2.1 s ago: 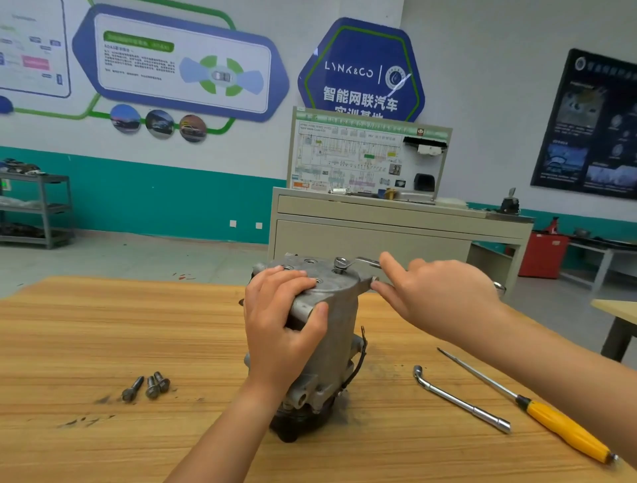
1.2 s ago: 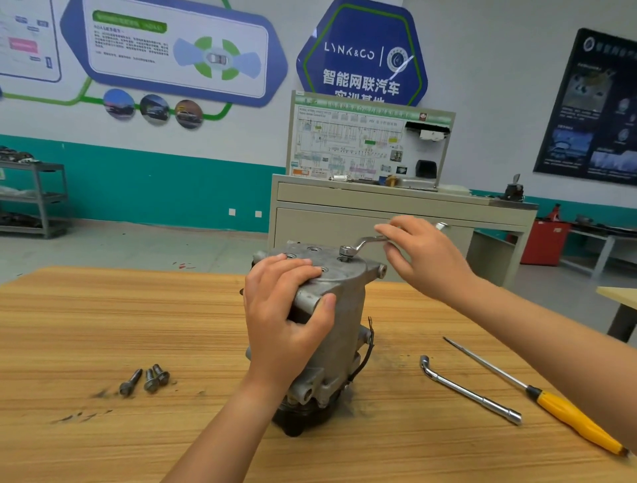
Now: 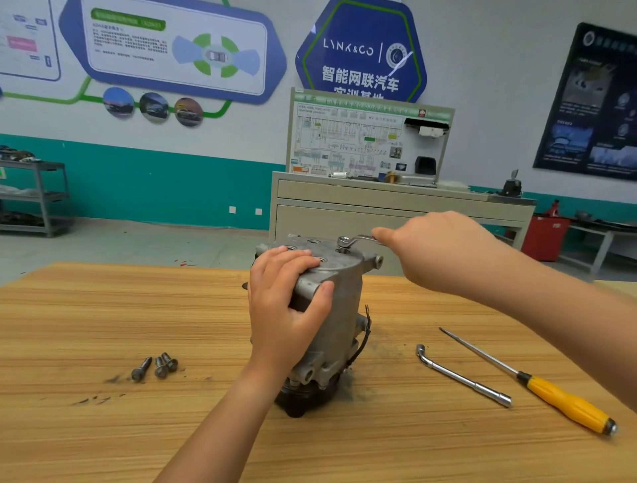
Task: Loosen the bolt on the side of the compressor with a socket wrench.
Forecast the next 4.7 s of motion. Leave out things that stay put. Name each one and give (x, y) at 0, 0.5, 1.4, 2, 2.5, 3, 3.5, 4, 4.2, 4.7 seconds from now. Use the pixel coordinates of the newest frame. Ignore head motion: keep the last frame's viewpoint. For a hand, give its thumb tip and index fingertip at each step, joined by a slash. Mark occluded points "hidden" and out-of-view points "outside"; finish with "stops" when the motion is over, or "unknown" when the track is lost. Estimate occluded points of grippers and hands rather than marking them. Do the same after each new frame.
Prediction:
offset ring wrench: (418, 241) (373, 227) (422, 239) (416, 240) (370, 169) (416, 240) (412, 244) (374, 226) (339, 223) (414, 253)
right hand: (403, 235)/(371, 224) (366, 221)/(369, 224) (399, 231)/(366, 212) (408, 249)/(402, 236) (364, 176)/(356, 168) (395, 232)/(366, 215) (398, 247)/(376, 239) (370, 226)/(367, 213) (332, 220)/(326, 215) (390, 245)/(375, 229)

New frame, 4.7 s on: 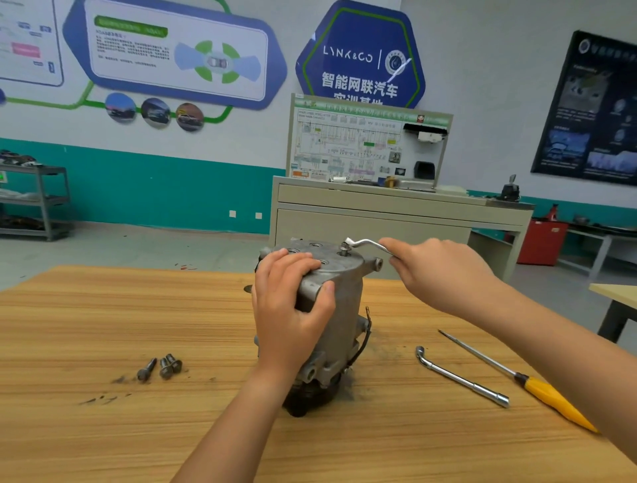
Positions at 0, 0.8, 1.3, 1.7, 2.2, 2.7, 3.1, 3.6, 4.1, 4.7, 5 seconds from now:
offset ring wrench: (413, 256) (416, 250) (417, 248) (363, 228) (402, 187) (414, 244) (410, 254) (407, 239) (402, 236) (353, 229) (367, 187)
left hand: (324, 278)/(318, 263) (345, 299)/(243, 250) (260, 322)/(267, 305) (258, 324)/(270, 308) (273, 327)/(268, 312) (273, 328)/(267, 314) (271, 328)/(268, 314) (271, 328)/(268, 313) (271, 328)/(269, 313) (268, 329)/(269, 312) (274, 326)/(269, 313)
right hand: (389, 248)/(375, 233) (409, 246)/(380, 231) (396, 245)/(377, 228) (369, 221)/(360, 224) (390, 193)/(385, 190) (394, 246)/(392, 251) (385, 250)/(376, 253) (389, 240)/(380, 243) (398, 235)/(391, 241) (351, 223)/(350, 221) (359, 192)/(356, 186)

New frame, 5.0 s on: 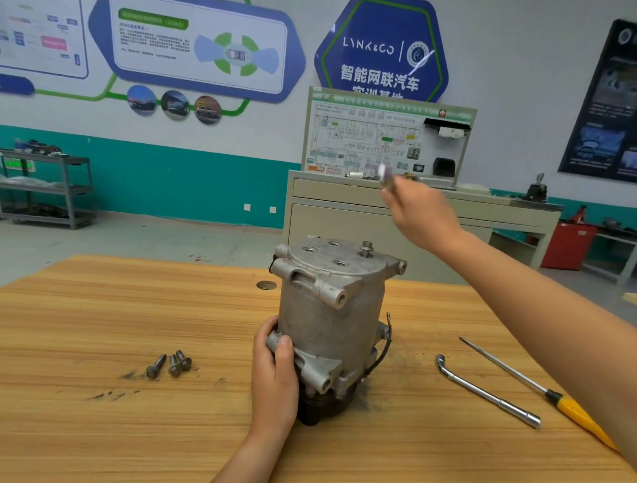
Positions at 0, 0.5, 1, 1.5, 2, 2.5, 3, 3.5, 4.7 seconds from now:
offset ring wrench: (391, 182) (446, 250) (436, 246) (448, 243) (373, 207) (450, 250) (456, 253) (365, 222) (408, 230)
right hand: (383, 188)/(378, 182) (430, 245)/(399, 227) (415, 247)/(397, 241) (413, 247)/(406, 231) (368, 201)/(359, 191) (437, 250)/(414, 230) (418, 249)/(417, 242) (366, 211)/(356, 208) (404, 232)/(403, 232)

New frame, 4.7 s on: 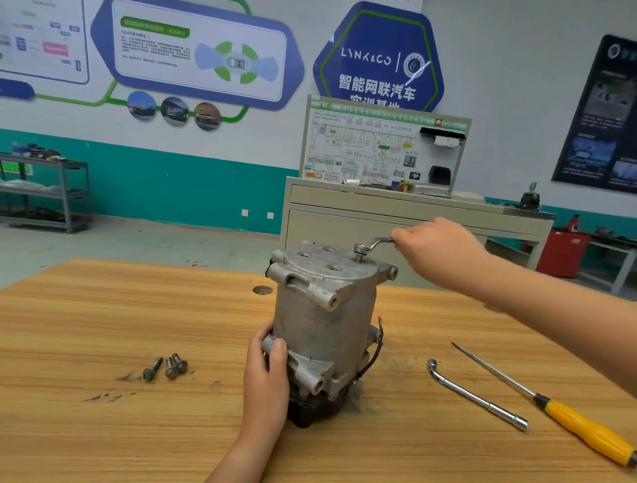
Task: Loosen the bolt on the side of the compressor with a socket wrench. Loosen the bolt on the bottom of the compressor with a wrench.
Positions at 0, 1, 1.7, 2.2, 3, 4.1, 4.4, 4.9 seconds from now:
gray metal compressor: (323, 332) (323, 332) (323, 332) (323, 332) (325, 330) (312, 332) (307, 319) (292, 309)
offset ring wrench: (400, 238) (418, 294) (417, 305) (437, 356) hidden hidden hidden hidden
short steel bolt: (360, 253) hidden (134, 375) (140, 375) (151, 376) stops
left hand: (275, 335)/(276, 318) (373, 258)/(374, 249) (127, 374)/(129, 364) (212, 307)/(198, 271) (327, 313)/(290, 259) (265, 272)/(297, 276) (261, 242)/(285, 263) (245, 247)/(275, 281)
right hand: (396, 240)/(395, 240) (381, 262)/(391, 272) (386, 263)/(390, 278) (423, 334)/(413, 357) (399, 293)/(385, 283) (354, 284)/(350, 260) (330, 247)/(335, 242) (302, 230)/(311, 242)

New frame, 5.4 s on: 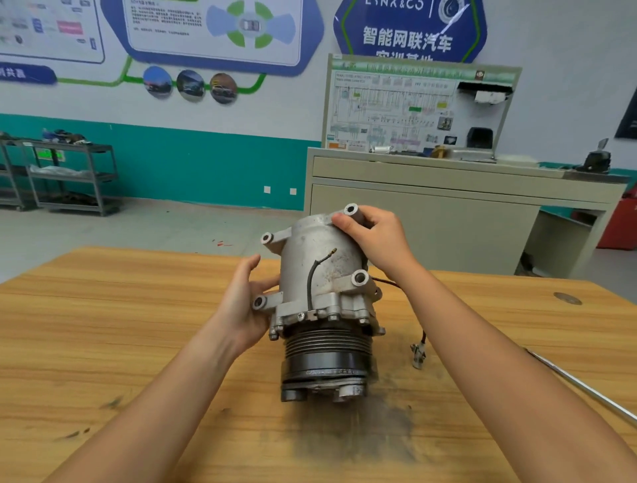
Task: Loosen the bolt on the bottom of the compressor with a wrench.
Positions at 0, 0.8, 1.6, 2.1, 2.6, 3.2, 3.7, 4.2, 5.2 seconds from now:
gray metal compressor: (323, 307) (362, 328) (364, 364) (346, 435) (350, 321) (359, 314) (352, 324) (352, 347) (349, 358)
L-shaped socket wrench: outside outside outside outside outside outside outside outside (596, 380)
left hand: (266, 255)/(298, 281) (315, 284)/(337, 296) (310, 314)/(325, 330) (284, 344)/(273, 373) (298, 306)/(300, 323) (331, 281)/(341, 293) (282, 307)/(293, 302) (327, 409)/(305, 369) (338, 434)/(305, 364)
right hand: (332, 213)/(338, 228) (424, 256)/(418, 274) (403, 320)/(433, 346) (415, 355)/(459, 403) (397, 257)/(418, 306) (411, 274)/(423, 319) (490, 260)/(466, 289) (369, 406)/(387, 340) (525, 345)/(513, 337)

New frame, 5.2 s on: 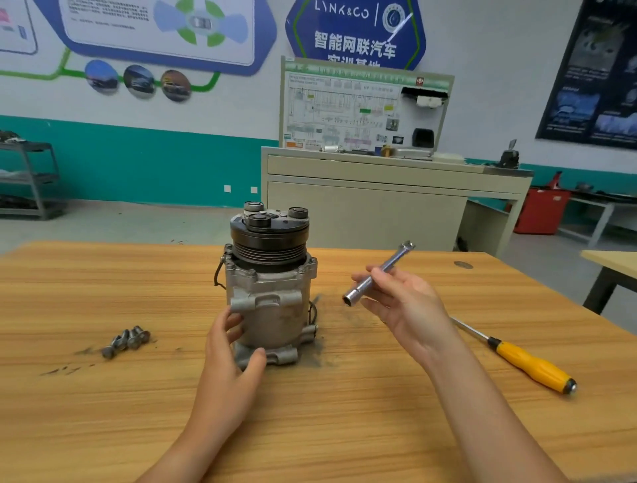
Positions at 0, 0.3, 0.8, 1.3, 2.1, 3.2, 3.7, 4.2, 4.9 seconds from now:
L-shaped socket wrench: (379, 272) (287, 213) (251, 211) (239, 209) (229, 203) (228, 209) (214, 208) (224, 208) (240, 257)
left hand: (262, 347)/(237, 301) (229, 323)/(206, 291) (219, 282)/(200, 253) (272, 131)/(270, 154) (237, 138)/(254, 170) (245, 149)/(260, 162) (252, 130)/(256, 167) (275, 149)/(257, 172) (254, 150)/(247, 168)
right hand: (369, 270)/(364, 266) (263, 222)/(269, 229) (242, 216)/(262, 225) (253, 219)/(269, 239) (239, 227)/(243, 206) (244, 225)/(245, 207) (262, 197)/(247, 197) (248, 260)/(253, 209) (250, 289)/(258, 214)

